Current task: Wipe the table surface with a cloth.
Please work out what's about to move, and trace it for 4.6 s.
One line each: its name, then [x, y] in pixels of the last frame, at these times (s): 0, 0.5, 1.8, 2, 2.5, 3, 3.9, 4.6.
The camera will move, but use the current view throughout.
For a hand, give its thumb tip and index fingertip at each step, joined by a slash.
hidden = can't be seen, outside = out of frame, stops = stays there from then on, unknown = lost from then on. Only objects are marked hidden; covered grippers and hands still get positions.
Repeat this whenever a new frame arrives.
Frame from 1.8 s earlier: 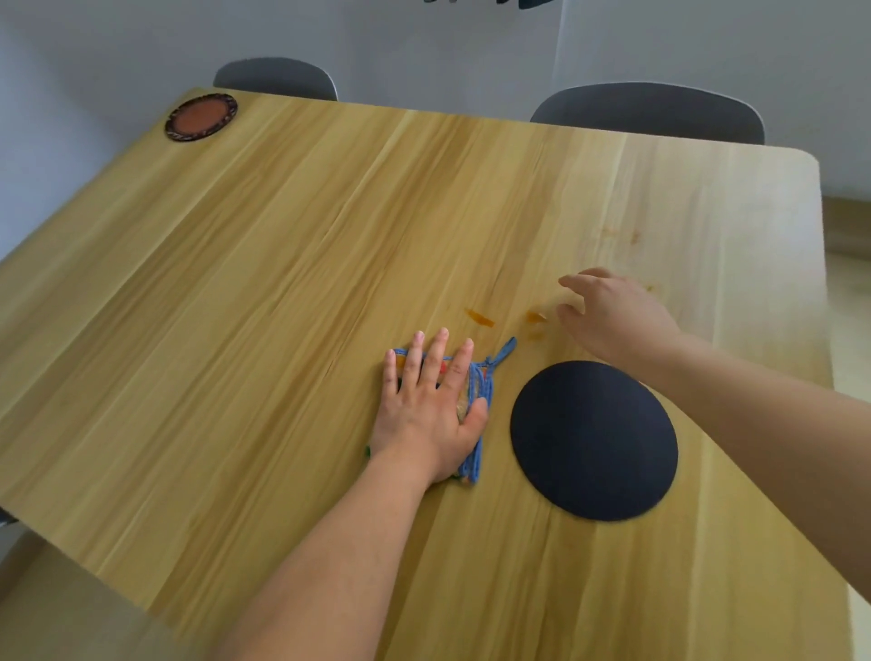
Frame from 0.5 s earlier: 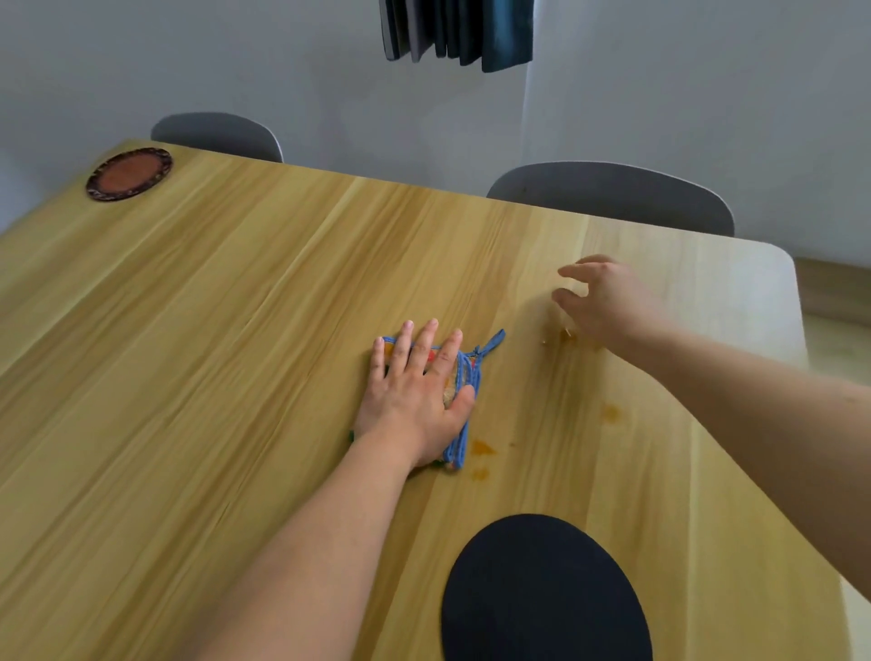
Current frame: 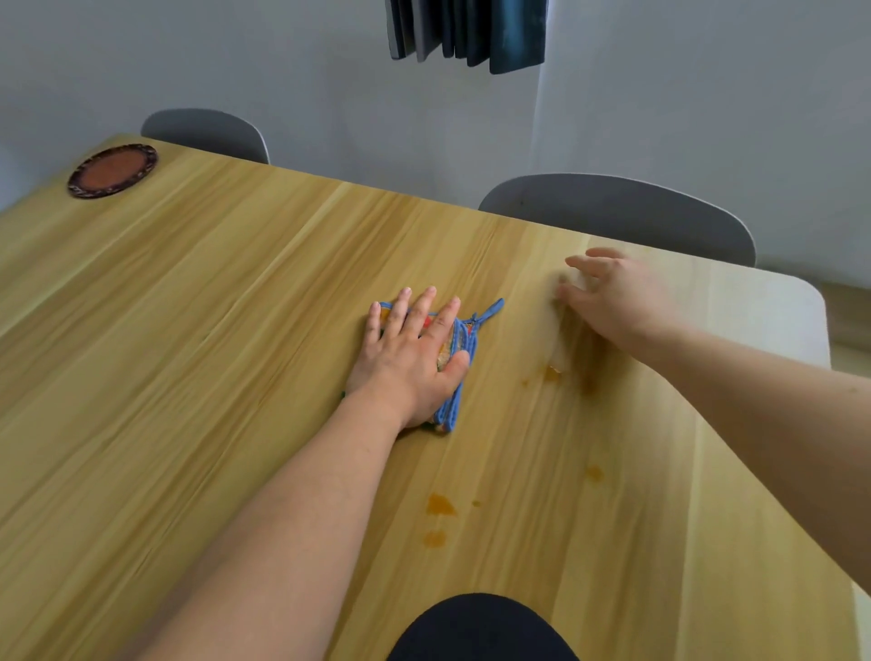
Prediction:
polka-dot cloth with blue trim: [412, 364] [441, 312] [535, 260] [536, 263] [512, 320] [485, 378] [480, 381] [456, 428]
left hand: [460, 345]/[451, 290] [485, 295]/[477, 249] [580, 248]/[578, 209] [579, 249]/[575, 211] [558, 309]/[551, 258] [534, 369]/[525, 306] [529, 370]/[523, 309] [508, 419]/[502, 353]
right hand: [558, 278]/[566, 257] [566, 282]/[583, 258] [619, 274]/[619, 262] [619, 274]/[618, 261] [619, 270]/[621, 256] [619, 269]/[619, 251] [614, 428]/[645, 352] [603, 496]/[628, 415]

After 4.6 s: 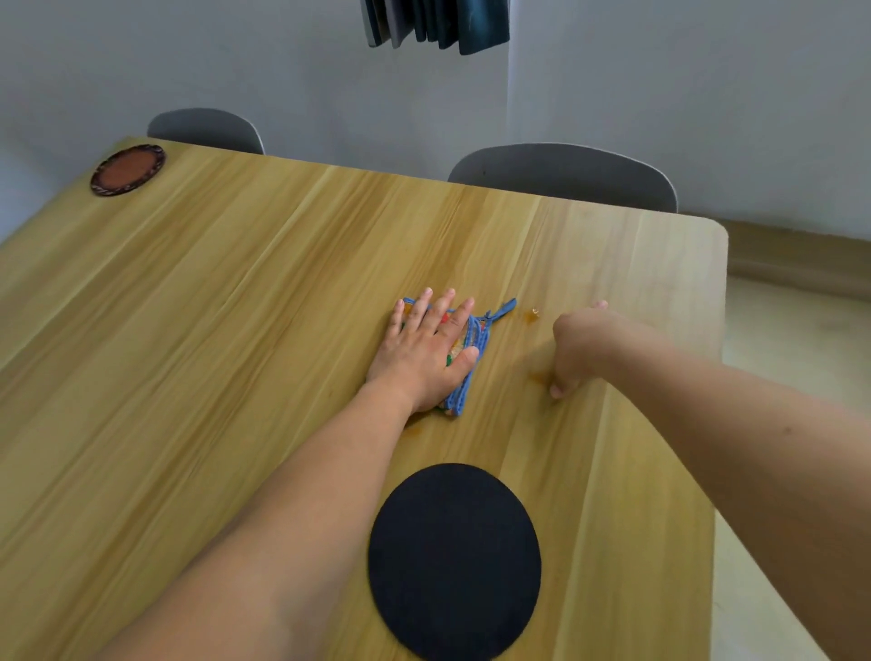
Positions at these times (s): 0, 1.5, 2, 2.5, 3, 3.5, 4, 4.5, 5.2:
polka-dot cloth with blue trim: [430, 354] [393, 399] [393, 399] [393, 399] [403, 402] [406, 403] [384, 458] [330, 582] outside
round black placemat: [455, 563] [457, 552] [265, 475] [213, 482] stops
left hand: [470, 344]/[465, 294] [383, 507]/[382, 497] [175, 438]/[184, 433] [198, 395]/[214, 376] [450, 384]/[446, 346] [456, 391]/[451, 341] [439, 445]/[433, 389] [396, 562]/[392, 493] outside
right hand: [546, 397]/[570, 339] [462, 501]/[452, 476] [259, 411]/[246, 400] [283, 407]/[286, 372] [509, 443]/[523, 430] [503, 464]/[521, 435] [504, 460]/[523, 425] [466, 569]/[479, 537] outside/[444, 641]

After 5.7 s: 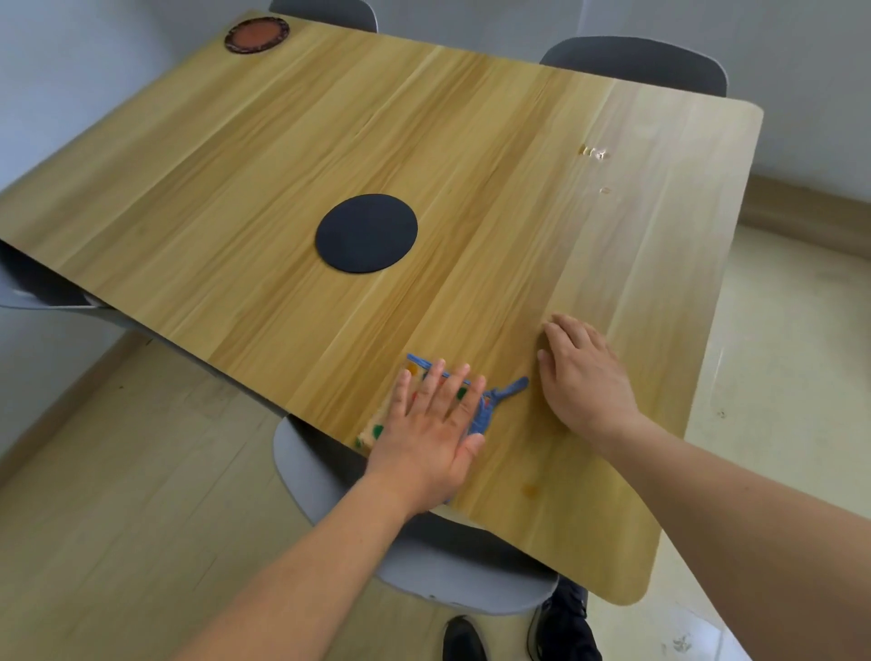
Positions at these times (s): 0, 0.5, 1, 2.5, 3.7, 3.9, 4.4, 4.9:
polka-dot cloth with blue trim: [426, 425] [476, 391] [520, 312] [593, 170] [626, 91] [629, 83] [645, 83] [669, 91]
left hand: [477, 428]/[474, 371] [520, 392]/[516, 339] [554, 321]/[552, 274] [614, 186]/[612, 150] [641, 106]/[638, 79] [644, 97]/[641, 72] [660, 97]/[658, 72] [689, 102]/[686, 76]
right hand: [544, 350]/[550, 323] [585, 332]/[601, 310] [621, 273]/[630, 252] [688, 153]/[699, 136] [703, 138]/[724, 121] [703, 139]/[724, 122] [707, 144]/[721, 125] [709, 149]/[720, 130]

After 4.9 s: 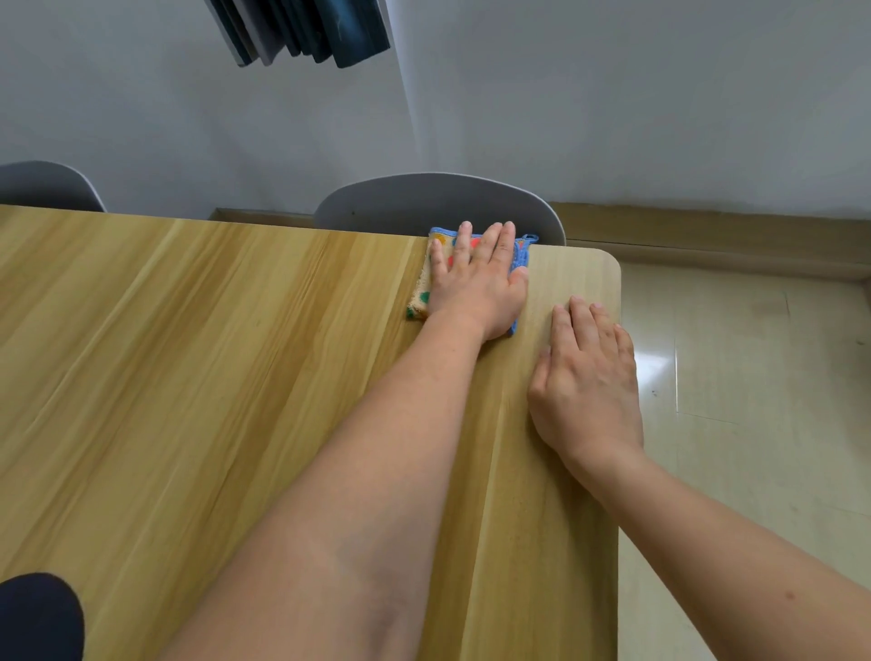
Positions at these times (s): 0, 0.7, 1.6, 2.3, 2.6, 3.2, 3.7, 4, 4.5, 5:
polka-dot cloth with blue trim: [468, 281] [473, 289] [413, 481] [414, 471] [415, 475] outside outside outside outside outside
left hand: [514, 264]/[504, 221] [513, 275]/[497, 230] [463, 474]/[446, 395] [462, 465]/[446, 392] [462, 473]/[445, 401] outside outside outside outside outside
right hand: [554, 352]/[566, 309] [554, 352]/[566, 307] [552, 353]/[564, 305] [525, 458]/[530, 416] [511, 539]/[525, 475] [510, 539]/[523, 470] [504, 660]/[513, 580] outside outside outside

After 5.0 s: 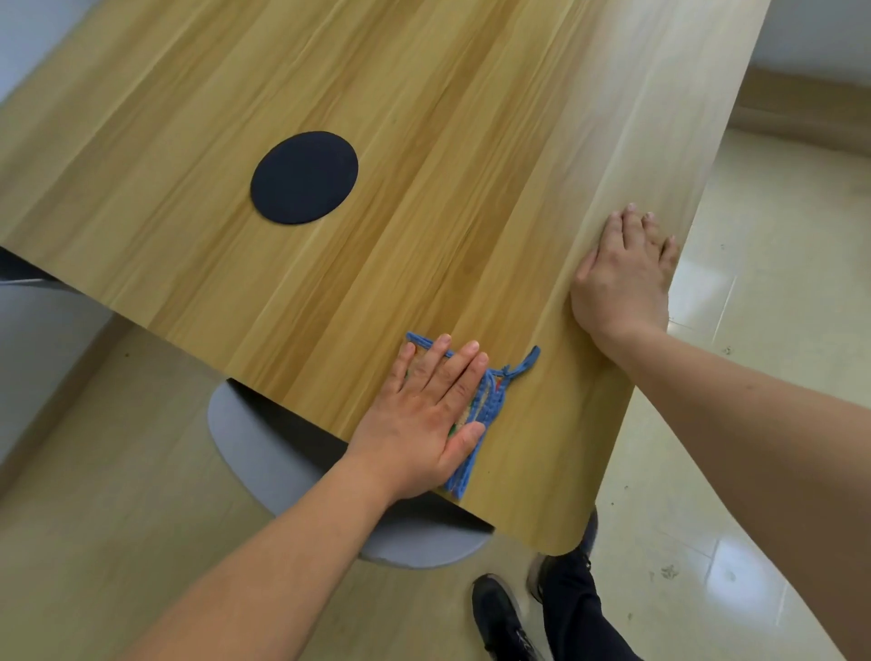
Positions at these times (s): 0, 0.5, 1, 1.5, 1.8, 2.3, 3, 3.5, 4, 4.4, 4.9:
polka-dot cloth with blue trim: [438, 413] [480, 435] [531, 460] [577, 372] [600, 314] [627, 231] [631, 188] [636, 177] [667, 123] [678, 99] [695, 53]
left hand: [476, 419]/[475, 356] [524, 446]/[520, 377] [581, 470]/[575, 397] [630, 376]/[624, 305] [654, 313]/[646, 247] [676, 225]/[669, 166] [679, 186]/[662, 138] [669, 181]/[623, 137] [700, 126]/[652, 89] [711, 101]/[666, 65] [725, 56]/[687, 18]
right hand: [603, 250]/[624, 212] [601, 247]/[620, 210] [620, 225]/[614, 219] [643, 204]/[661, 179] [670, 152]/[670, 140] [677, 120]/[719, 16] [677, 124]/[720, 37] [720, 73]/[729, 19] [721, 61]/[734, 1] [740, 23]/outside outside

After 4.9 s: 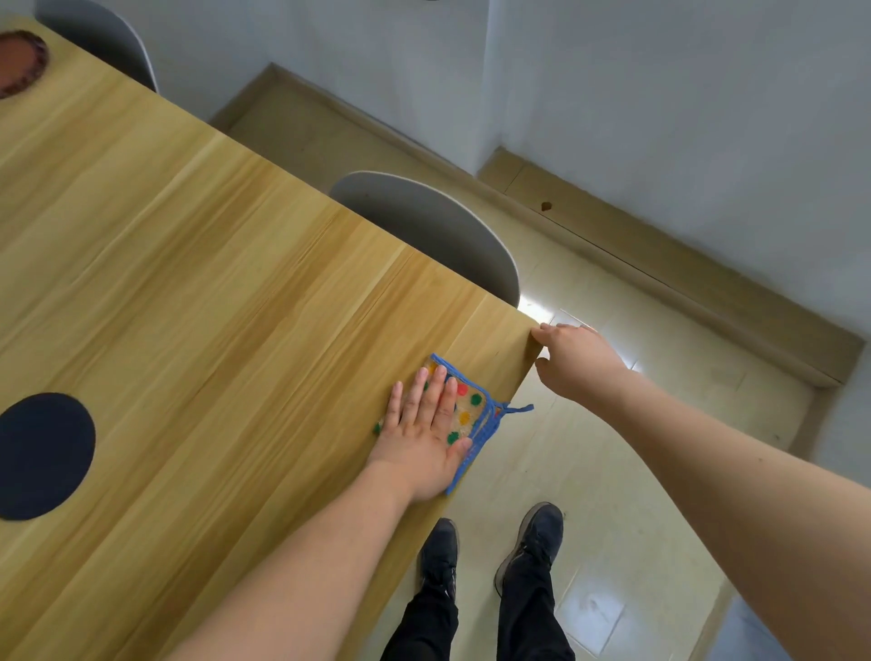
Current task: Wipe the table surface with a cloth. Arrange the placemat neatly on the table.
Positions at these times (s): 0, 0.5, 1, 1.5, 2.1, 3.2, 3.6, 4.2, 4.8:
polka-dot cloth with blue trim: [440, 421] [479, 359] [492, 338] [486, 360] [383, 569] outside outside outside outside
left hand: [465, 431]/[446, 375] [500, 369]/[484, 317] [487, 324]/[487, 287] [473, 350]/[460, 330] [368, 531]/[358, 510] outside outside outside outside
right hand: [544, 353]/[538, 342] [557, 338]/[534, 340] [538, 334]/[541, 341] [520, 347]/[520, 344] [433, 534]/[436, 519] outside outside outside outside

